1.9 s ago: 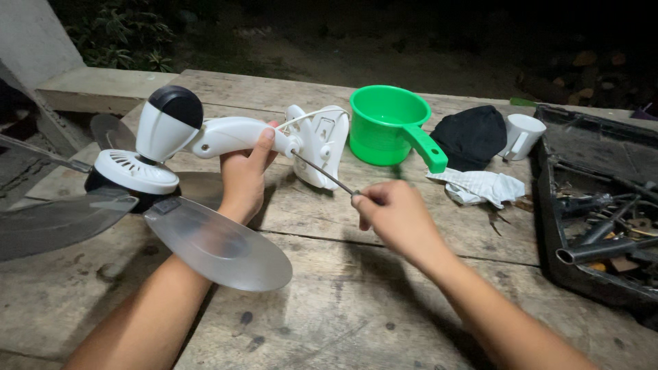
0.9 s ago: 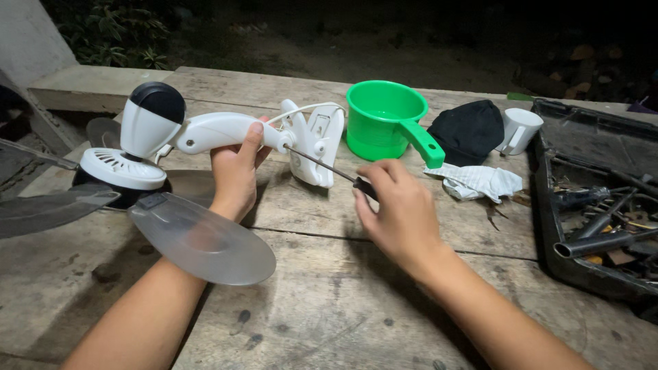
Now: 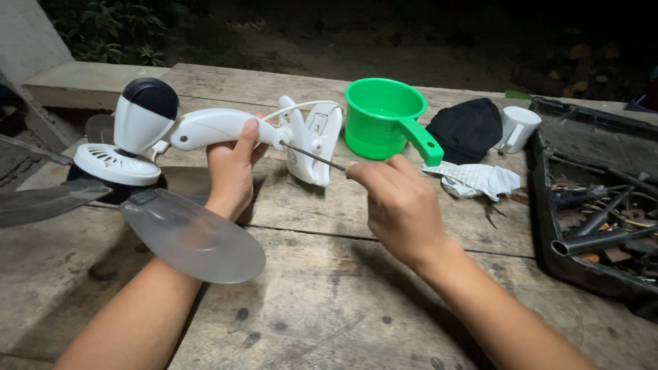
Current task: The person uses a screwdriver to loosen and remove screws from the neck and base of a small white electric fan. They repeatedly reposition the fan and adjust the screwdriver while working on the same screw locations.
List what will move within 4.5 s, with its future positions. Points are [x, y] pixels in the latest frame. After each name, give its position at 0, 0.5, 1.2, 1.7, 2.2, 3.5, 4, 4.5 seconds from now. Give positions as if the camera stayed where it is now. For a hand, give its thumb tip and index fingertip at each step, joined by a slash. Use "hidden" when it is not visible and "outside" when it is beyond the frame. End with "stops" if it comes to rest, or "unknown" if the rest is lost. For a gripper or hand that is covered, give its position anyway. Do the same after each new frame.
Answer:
small white clip fan: [173, 148] [180, 151] [186, 154] [187, 158] [181, 156] [174, 155] [179, 156] [181, 155]
right hand: [368, 186]/[353, 171] [364, 183]/[366, 171] [363, 186]/[364, 172] [363, 188]/[360, 167] [359, 177]/[359, 165] [352, 181]/[352, 168] [351, 180]/[355, 161] [353, 185]/[354, 156]

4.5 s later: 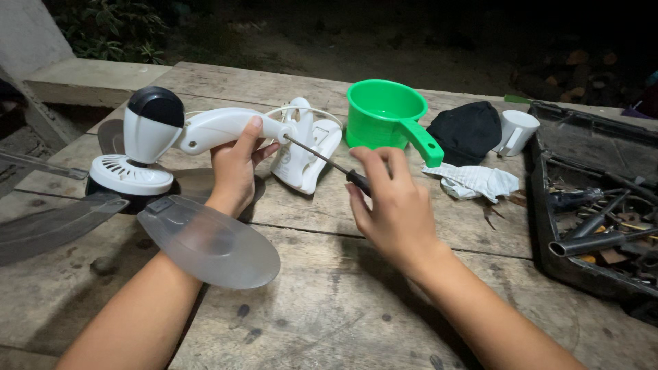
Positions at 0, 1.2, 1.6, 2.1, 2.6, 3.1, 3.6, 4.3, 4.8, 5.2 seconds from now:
small white clip fan: [182, 153] [180, 151] [179, 148] [182, 149] [179, 148] [178, 150] [176, 152] [177, 153] [175, 153] [168, 148]
black-handled screwdriver: [349, 175] [353, 164] [343, 121] [326, 115] [328, 125] [334, 117] [324, 125] [320, 125] [323, 126] [328, 119]
left hand: [257, 123]/[258, 119] [255, 121]/[258, 120] [252, 116]/[261, 115] [252, 118]/[263, 120] [250, 116]/[263, 120] [248, 118]/[263, 121] [246, 118]/[263, 123] [244, 117]/[258, 121] [242, 116]/[257, 121] [235, 111]/[252, 118]
right hand: [354, 185]/[355, 156] [363, 174]/[366, 145] [358, 128]/[366, 106] [340, 116]/[336, 95] [346, 131]/[341, 102] [358, 119]/[366, 74] [336, 123]/[339, 109] [344, 134]/[337, 105] [337, 133]/[347, 101] [357, 121]/[362, 94]

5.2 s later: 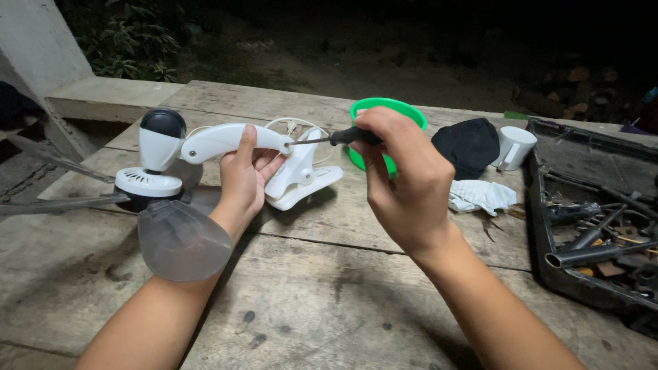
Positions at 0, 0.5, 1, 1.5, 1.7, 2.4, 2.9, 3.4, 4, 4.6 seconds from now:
small white clip fan: [185, 162] [190, 155] [216, 138] [236, 138] [245, 139] [250, 138] [249, 139] stops
black-handled screwdriver: [334, 139] [337, 141] [377, 127] [383, 138] [379, 143] [368, 154] [371, 151] [365, 151] [362, 153] [361, 158]
left hand: [248, 129]/[263, 135] [256, 128]/[272, 139] [285, 135]/[301, 158] [307, 150]/[318, 173] [314, 154]/[322, 177] [317, 156]/[322, 181] [317, 156]/[322, 181] [316, 155]/[321, 182] stops
right hand: [360, 140]/[364, 117] [362, 144]/[362, 119] [411, 105]/[427, 65] [414, 111]/[419, 75] [405, 118]/[404, 78] [386, 137]/[388, 105] [387, 130]/[415, 61] [384, 130]/[391, 88] [388, 142]/[368, 102] [365, 135]/[383, 100]

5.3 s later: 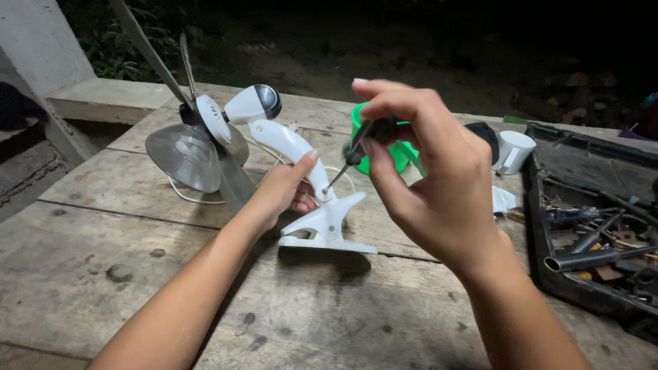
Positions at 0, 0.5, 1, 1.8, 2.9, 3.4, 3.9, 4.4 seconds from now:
black-handled screwdriver: [353, 157] [355, 155] [353, 152] [353, 156] [361, 144] [350, 145] [353, 147] [351, 150]
left hand: [311, 154]/[320, 186] [312, 154]/[321, 185] [312, 153]/[321, 185] [311, 153]/[321, 185] [312, 166]/[299, 177] [333, 161]/[348, 151] [340, 166]/[348, 160] [337, 168]/[342, 161]
right hand: [374, 142]/[372, 112] [368, 138]/[371, 109] [376, 134]/[371, 108] [353, 138]/[362, 109] [369, 119]/[385, 87] [377, 119]/[373, 85] [365, 127]/[387, 82] [354, 126]/[381, 90]

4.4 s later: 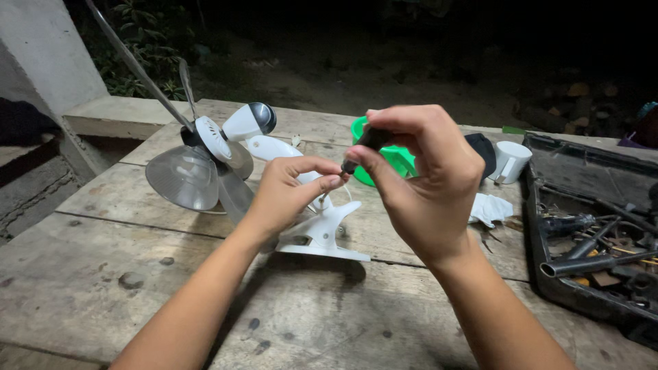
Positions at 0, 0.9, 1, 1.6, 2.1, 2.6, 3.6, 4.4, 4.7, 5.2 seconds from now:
small white clip fan: [241, 158] [241, 158] [241, 158] [241, 158] [241, 158] [241, 158] [216, 182] [154, 183] [129, 186] [123, 186]
black-handled screwdriver: [350, 165] [339, 173] [338, 173] [331, 174] [320, 179] [329, 176] [367, 227] [368, 275] stops
left hand: [337, 182]/[342, 175] [327, 181]/[336, 169] [326, 180]/[335, 168] [332, 180]/[334, 159] [326, 180]/[337, 157] [306, 165]/[312, 171] [264, 155]/[270, 152] [227, 149]/[216, 145] [208, 148]/[196, 146] [209, 151]/[195, 148]
right hand: [350, 145]/[373, 114] [330, 153]/[352, 120] [328, 154]/[350, 124] [331, 183]/[327, 138] [325, 169]/[299, 155] [311, 158]/[324, 136] [395, 204]/[402, 197] [341, 236]/[338, 228] [340, 224]/[335, 220] [313, 205]/[313, 196]

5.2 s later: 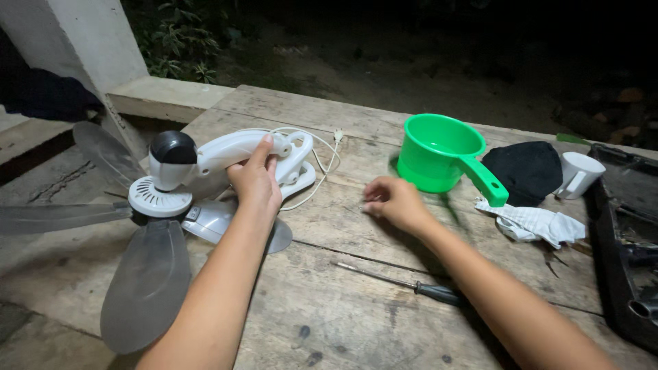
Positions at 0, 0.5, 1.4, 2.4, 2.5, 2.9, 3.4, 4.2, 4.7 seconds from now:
small white clip fan: [193, 173] [232, 175] [233, 180] [232, 182] [232, 182] [237, 182] [240, 180] [236, 177] [260, 182]
black-handled screwdriver: [414, 287] [418, 284] [373, 215] [372, 214] [373, 213] [375, 213] [368, 221] [357, 227] [371, 232]
left hand: [269, 140]/[254, 136] [306, 148]/[290, 143] [305, 149]/[290, 146] [304, 149]/[291, 148] [304, 148]/[292, 147] [307, 149]/[294, 148] [309, 148]/[298, 146] [310, 145]/[297, 143] [330, 154]/[312, 139]
right hand: [368, 206]/[368, 196] [418, 292]/[423, 277] [379, 217]/[377, 220] [380, 215]/[378, 222] [383, 215]/[379, 221] [384, 215]/[386, 223] [380, 225]/[377, 229] [367, 230]/[361, 229] [381, 242]/[385, 234]

